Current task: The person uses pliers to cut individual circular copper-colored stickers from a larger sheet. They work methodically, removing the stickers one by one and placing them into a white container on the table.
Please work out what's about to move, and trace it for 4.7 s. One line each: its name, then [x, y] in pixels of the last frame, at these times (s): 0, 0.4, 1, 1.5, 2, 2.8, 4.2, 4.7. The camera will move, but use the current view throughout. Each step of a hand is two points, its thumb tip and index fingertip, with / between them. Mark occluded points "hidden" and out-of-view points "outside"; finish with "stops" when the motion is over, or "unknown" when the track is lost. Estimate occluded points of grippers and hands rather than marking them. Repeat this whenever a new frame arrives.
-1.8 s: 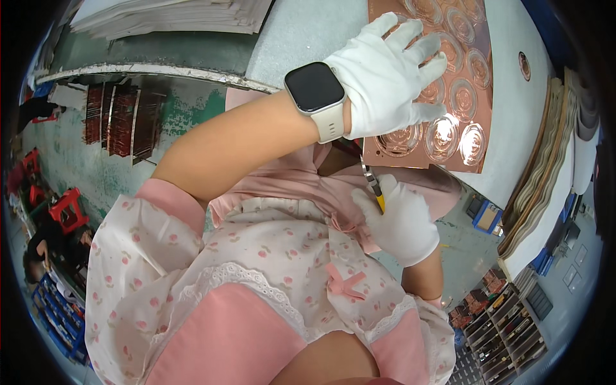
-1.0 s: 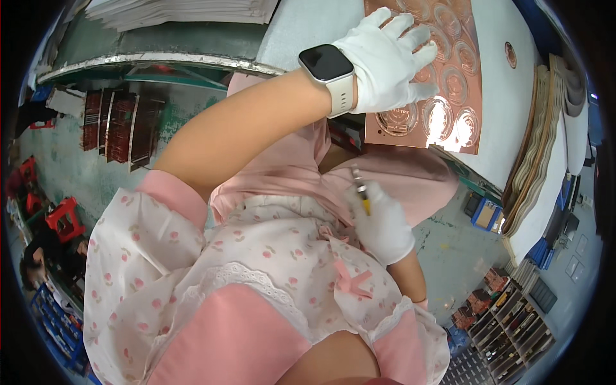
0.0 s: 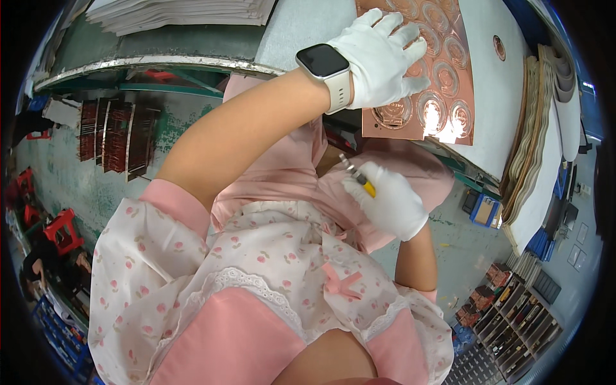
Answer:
yellow-handled pliers: [360, 178] [381, 156] [379, 157] [378, 155] [378, 153] [381, 155] [378, 156] [377, 152]
right hand: [351, 187]/[360, 177] [368, 168]/[377, 160] [371, 172]/[380, 166] [374, 164]/[379, 158] [370, 163]/[382, 163] [370, 166]/[380, 163] [379, 171]/[388, 163] [382, 167]/[390, 159]

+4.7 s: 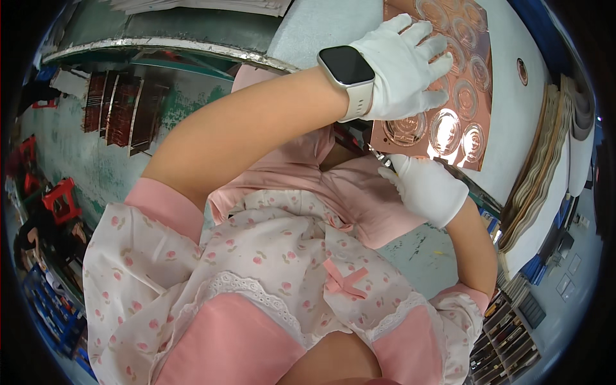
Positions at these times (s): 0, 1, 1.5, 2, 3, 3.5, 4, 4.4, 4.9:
yellow-handled pliers: [385, 161] [380, 167] [378, 168] [377, 164] [383, 202] [404, 200] [376, 189] [337, 173] [336, 142]
left hand: [439, 96]/[444, 56] [446, 91]/[451, 53] [439, 96]/[445, 58] [438, 95]/[445, 59] [433, 102]/[438, 73] [373, 137]/[371, 162] [306, 110]/[323, 92] [287, 86]/[296, 83] [307, 77]/[318, 112]
right hand: [388, 176]/[397, 170] [377, 186]/[389, 176] [378, 190]/[387, 180] [386, 190]/[393, 177] [359, 198]/[367, 190] [377, 185]/[383, 184] [356, 178]/[363, 181] [317, 182]/[322, 172] [307, 151]/[327, 145]

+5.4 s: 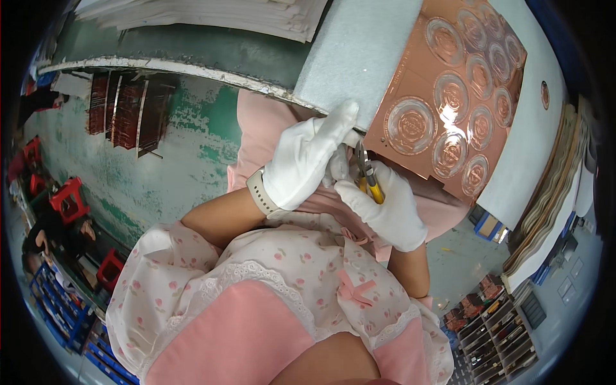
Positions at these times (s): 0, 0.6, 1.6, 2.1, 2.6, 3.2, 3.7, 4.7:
copper sticker sheet: [472, 77] [472, 77] [476, 86] [478, 88] [479, 92] [447, 75] [444, 71] [446, 76]
yellow-handled pliers: [369, 175] [374, 171] [374, 188] [362, 179] [363, 184] [436, 234] [434, 224] [424, 228]
left hand: [348, 105]/[352, 148] [350, 104]/[357, 148] [401, 143]/[374, 176] [394, 138]/[370, 172] [392, 148]/[376, 177] [313, 137]/[313, 139] [289, 125]/[295, 93] [295, 128]/[307, 96]
right hand: [340, 191]/[357, 177] [348, 181]/[354, 181] [357, 178]/[366, 180] [349, 176]/[357, 173] [354, 184]/[357, 176] [435, 220]/[430, 213] [426, 213]/[422, 203] [412, 229]/[410, 239]

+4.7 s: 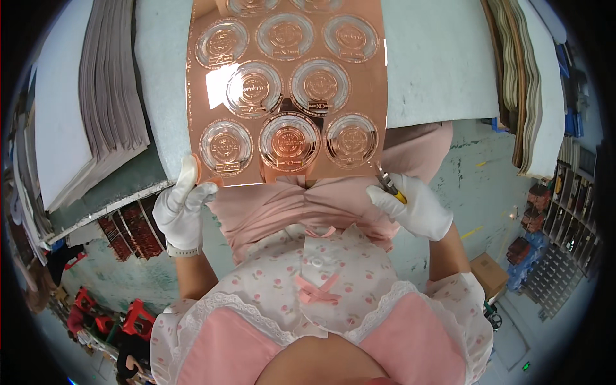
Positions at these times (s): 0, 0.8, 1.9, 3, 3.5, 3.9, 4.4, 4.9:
copper sticker sheet: [286, 40] [298, 39] [327, 27] [326, 27] [326, 27] [318, 27] [326, 26] [323, 26]
yellow-handled pliers: [389, 185] [367, 208] [341, 196] [339, 188] [339, 188] [340, 186] [319, 220] [344, 197]
left hand: [203, 190]/[190, 165] [244, 191]/[229, 193] [318, 149]/[314, 182] [320, 149]/[311, 184] [322, 145]/[309, 185] [317, 147]/[306, 185] [317, 147]/[306, 180] [306, 162]/[309, 187]
right hand: [371, 195]/[384, 203] [356, 231]/[360, 224] [326, 220]/[334, 209] [323, 205]/[333, 198] [317, 202]/[333, 196] [319, 204]/[332, 195] [312, 239]/[312, 220] [330, 221]/[326, 211]

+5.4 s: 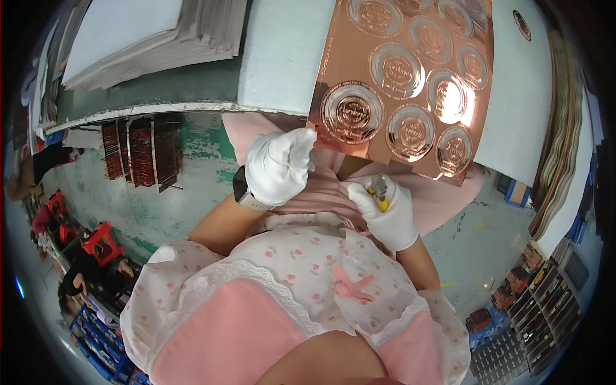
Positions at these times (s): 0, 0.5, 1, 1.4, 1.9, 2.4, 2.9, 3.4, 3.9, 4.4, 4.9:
yellow-handled pliers: [379, 193] [349, 187] [350, 181] [350, 180] [342, 173] [346, 202] [465, 202] [515, 212] [522, 189] stops
white paper sheet: [125, 14] [125, 14] [125, 14] [125, 14] [125, 14] [125, 14] [125, 14] [125, 14] outside hidden hidden
left hand: [312, 150]/[309, 139] [310, 152]/[315, 134] [314, 129]/[329, 138] [313, 129]/[329, 132] [359, 207]/[376, 188] [362, 209]/[378, 196] [321, 146]/[322, 169] [300, 134]/[288, 159] [154, 35]/outside [130, 13]/outside unknown
right hand: [352, 194]/[360, 189] [333, 209]/[347, 194] [327, 203]/[340, 185] [331, 197]/[346, 190] [336, 198]/[339, 185] [337, 211]/[339, 197] [451, 195]/[438, 190] [501, 190]/[493, 192] [509, 174]/[498, 168] [506, 169]/[496, 162] [503, 170]/[496, 161]

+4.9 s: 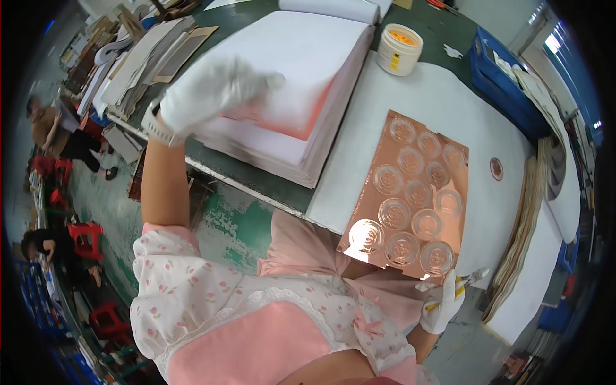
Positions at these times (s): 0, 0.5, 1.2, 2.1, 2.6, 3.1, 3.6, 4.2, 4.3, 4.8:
copper sticker sheet: [415, 193] [417, 195] outside [266, 68] [268, 67] [286, 69] [301, 79] [294, 88] stops
yellow-handled pliers: [463, 283] [459, 293] [445, 241] [436, 243] [450, 266] [466, 260] outside [274, 11] [274, 12] [279, 10]
white paper sheet: [289, 64] [277, 155] stops
left hand: [259, 96]/[259, 100] [355, 237]/[345, 251] [138, 20]/outside [211, 60]/[202, 69] [227, 64]/[222, 82] [257, 46]/[237, 52] [307, 47]/[290, 31] stops
right hand: [451, 273]/[449, 269] [444, 280]/[441, 280] [422, 229]/[419, 228] [419, 242]/[415, 240] [438, 263]/[432, 262] [450, 248]/[444, 243] outside/[304, 0] [264, 22]/[263, 21] [263, 23]/[263, 22] [267, 19]/[271, 19]

